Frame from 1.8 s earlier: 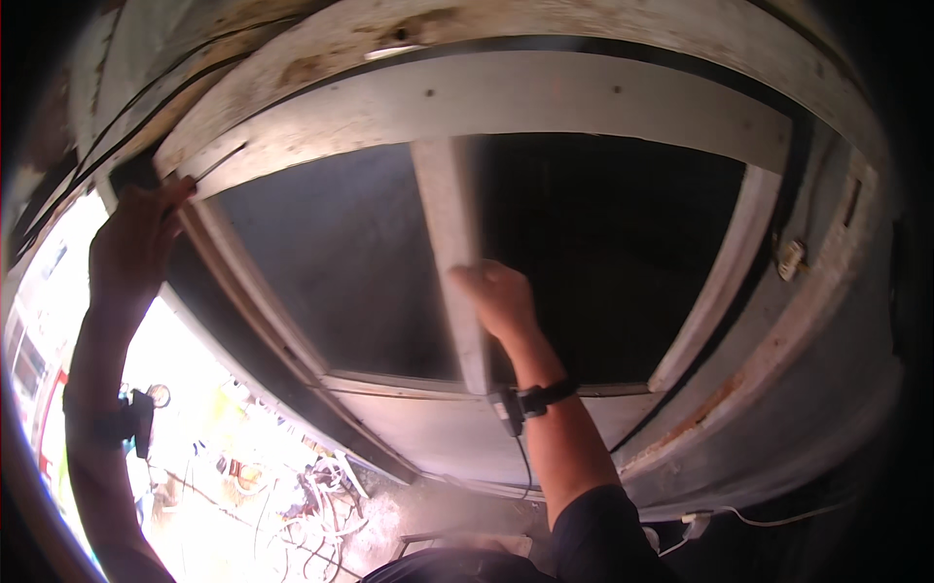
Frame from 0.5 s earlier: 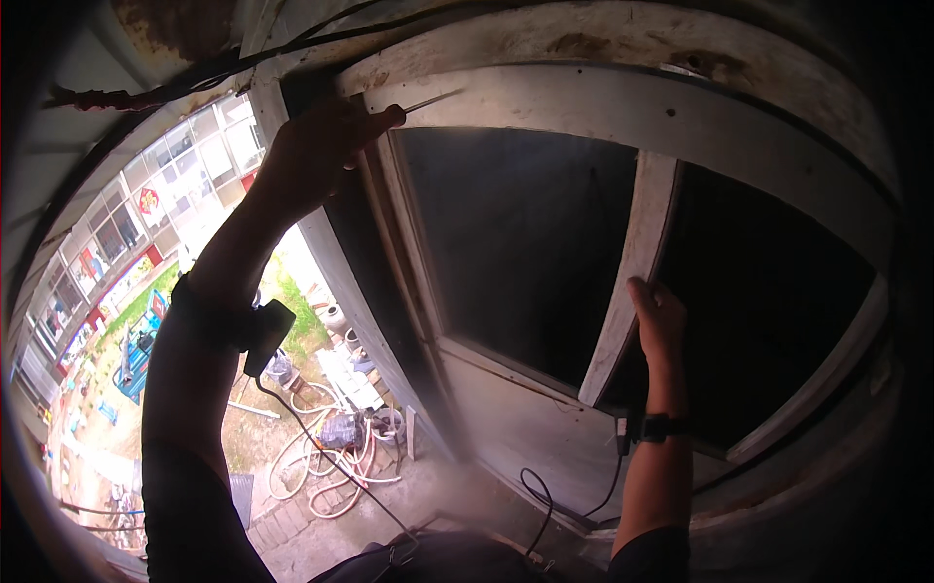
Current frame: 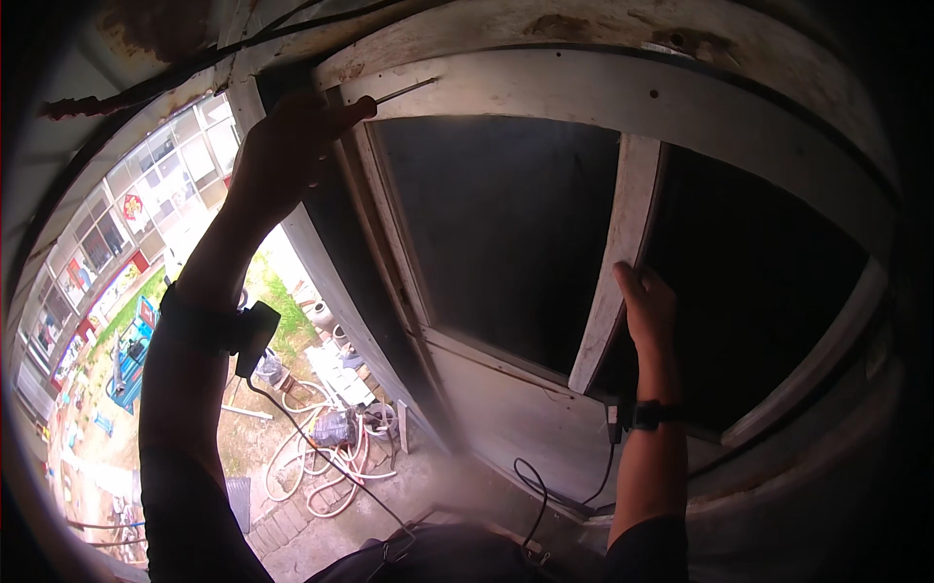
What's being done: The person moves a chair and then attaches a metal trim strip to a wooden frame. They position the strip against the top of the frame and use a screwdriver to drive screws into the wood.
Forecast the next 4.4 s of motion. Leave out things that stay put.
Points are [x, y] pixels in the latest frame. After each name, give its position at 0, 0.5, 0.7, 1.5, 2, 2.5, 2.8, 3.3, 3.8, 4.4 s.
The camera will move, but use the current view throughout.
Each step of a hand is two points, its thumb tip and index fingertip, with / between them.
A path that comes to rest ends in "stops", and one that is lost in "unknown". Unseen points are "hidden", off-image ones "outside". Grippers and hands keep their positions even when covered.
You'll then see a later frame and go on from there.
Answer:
red and black screwdriver: [372, 103] [375, 102] [381, 106] [375, 119] [363, 178] [500, 424] [541, 475] [593, 534] [602, 544] [607, 552]
left hand: [329, 136]/[351, 103] [328, 135]/[364, 99] [335, 140]/[345, 93] [344, 130]/[348, 148] [321, 194]/[340, 214] [468, 442]/[475, 435] [439, 481]/[462, 468] [269, 522]/[333, 524] [329, 549]/[337, 559] [333, 552]/[376, 566]
right hand: [620, 269]/[624, 277] [620, 267]/[624, 273] [621, 269]/[624, 273] [621, 266]/[632, 268] [632, 265]/[651, 266] [497, 424]/[484, 434] [538, 474]/[530, 497] [594, 530]/[578, 549] [597, 544]/[585, 556] [608, 548]/[590, 567]

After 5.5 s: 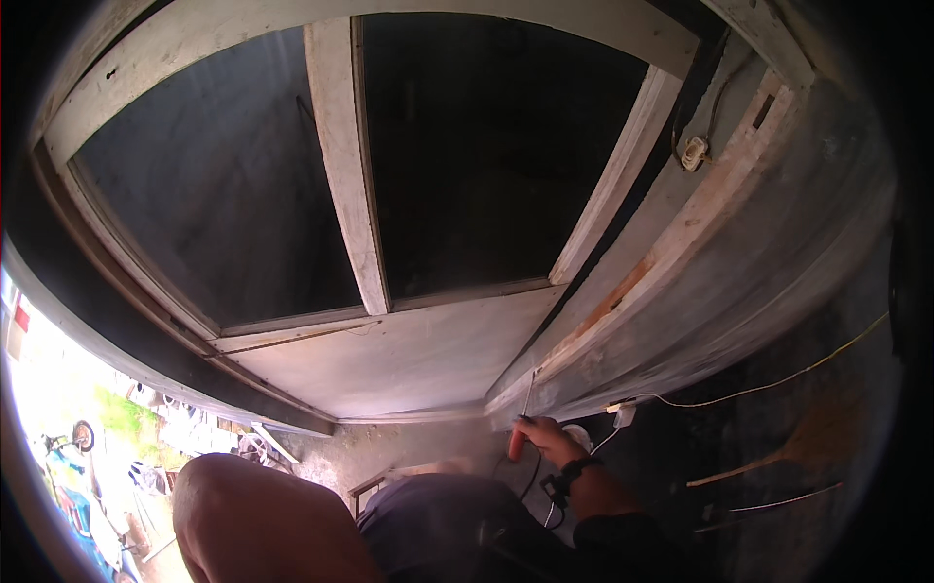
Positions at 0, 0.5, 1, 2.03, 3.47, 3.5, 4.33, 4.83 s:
red and black screwdriver: [522, 423] [425, 362] [305, 322] [490, 384] [486, 378] stops
left hand: outside [414, 428]/[399, 377] [313, 386]/[284, 346] [140, 71]/[129, 81] [138, 93]/[131, 76] [133, 96]/[130, 75] [135, 78]/[134, 90] [134, 65]/[137, 88]
right hand: [521, 426]/[521, 444] [415, 373]/[416, 383] [310, 346]/[303, 341] [494, 368]/[488, 377] [483, 376]/[477, 389] [482, 376]/[477, 389] [484, 372]/[478, 393] [480, 370]/[474, 380]

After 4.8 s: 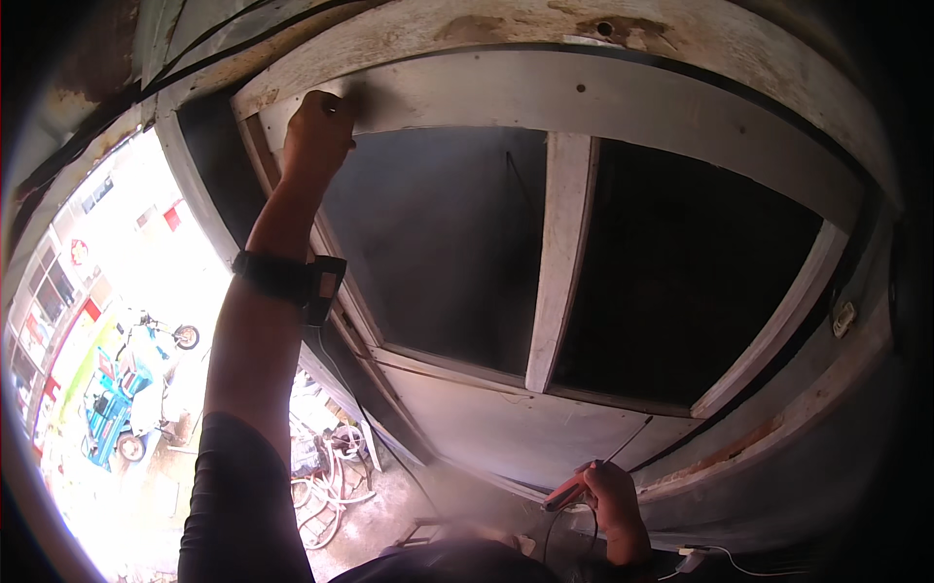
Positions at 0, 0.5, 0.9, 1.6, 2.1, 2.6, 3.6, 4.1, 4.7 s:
red and black screwdriver: [590, 474] [606, 458] [581, 431] [568, 347] [523, 119] [526, 116] [570, 105] [596, 110] [574, 124]
left hand: [344, 95]/[346, 116] [444, 236]/[437, 239] [555, 450]/[552, 440] [519, 402]/[522, 373] [443, 211]/[471, 155] [454, 201]/[484, 149] [525, 160]/[557, 112] [581, 184]/[569, 139] [573, 176]/[550, 143]
right hand: [588, 469]/[579, 476] [619, 444]/[602, 455] [598, 424]/[576, 443] [584, 337]/[551, 348] [538, 102]/[533, 129] [533, 103]/[532, 128] [631, 143]/[634, 115] [646, 137]/[650, 112] [654, 133]/[661, 108]

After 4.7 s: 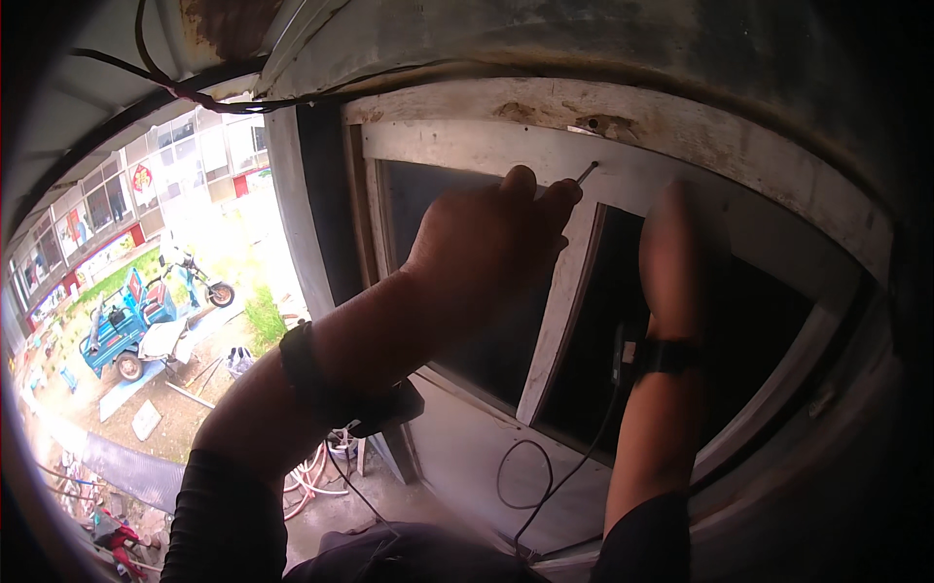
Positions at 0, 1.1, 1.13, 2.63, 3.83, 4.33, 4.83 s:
red and black screwdriver: [569, 188] [578, 194] [583, 194] [581, 190] [592, 203] [605, 203] [600, 207]
left hand: [561, 221]/[553, 199] [596, 255]/[583, 200] [601, 256]/[588, 200] [545, 262]/[567, 272] [591, 189]/[611, 197] [606, 187]/[631, 209] [587, 203]/[609, 222]
right hand: [663, 210]/[675, 191] [633, 266]/[658, 236] [618, 271]/[652, 233] [581, 233]/[592, 191] [568, 249]/[600, 222] [588, 242]/[621, 221] [588, 239]/[622, 213]

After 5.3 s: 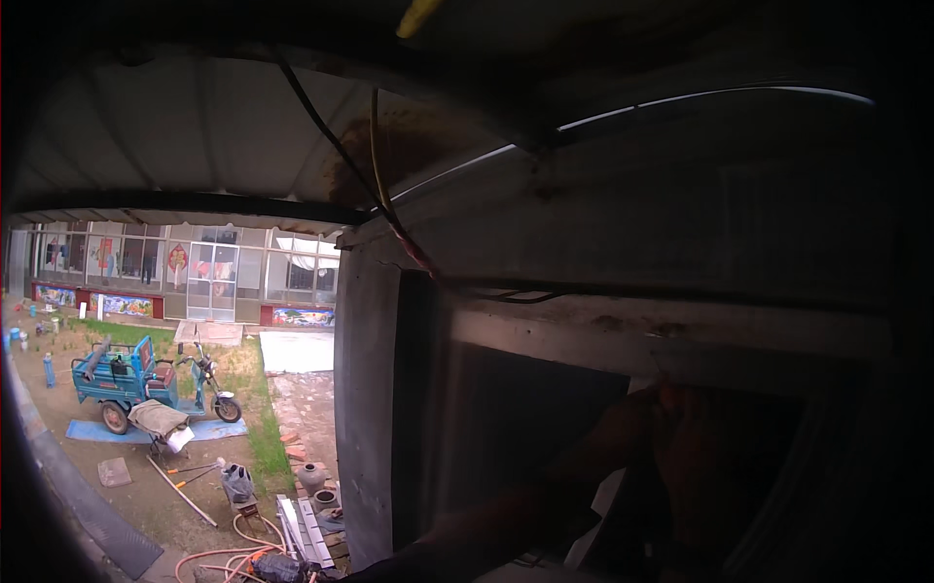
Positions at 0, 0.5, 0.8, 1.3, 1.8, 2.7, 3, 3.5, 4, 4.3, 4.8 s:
red and black screwdriver: [667, 391] [658, 384] [655, 389] [659, 387] [658, 384] [667, 380] [676, 378] [675, 372] [670, 376] [672, 372] [677, 371]
small dark screw: [641, 351] [642, 353] [640, 355] [631, 362] [622, 369] [622, 363] [635, 357] [633, 357] [621, 360] [625, 359] [630, 358]
left hand: [667, 412]/[664, 393] [661, 427]/[660, 404] [635, 408]/[649, 419] [612, 432]/[626, 444] [582, 465]/[597, 473] [662, 359]/[682, 372] [668, 360]/[681, 371] [669, 352]/[681, 361] stops
right hand: [659, 410]/[683, 390] [653, 412]/[675, 394] [653, 413]/[676, 410] [661, 404]/[684, 394] [660, 382]/[682, 383] [661, 403]/[676, 377] [678, 398]/[706, 390] [685, 398]/[707, 388] [667, 400]/[688, 389] [673, 397]/[695, 390] [682, 398]/[706, 393]

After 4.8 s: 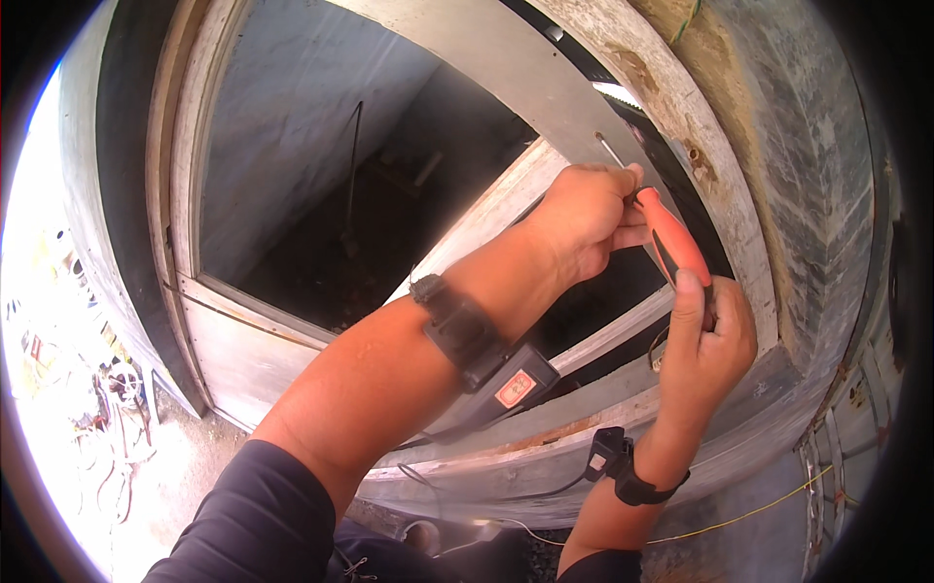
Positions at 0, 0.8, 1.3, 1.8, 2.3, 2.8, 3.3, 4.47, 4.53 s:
right hand: [674, 275]/[696, 288] [693, 280]/[704, 289] [688, 288]/[708, 282] [701, 294]/[703, 301] [705, 295]/[707, 290] [709, 297]/[716, 283] stops

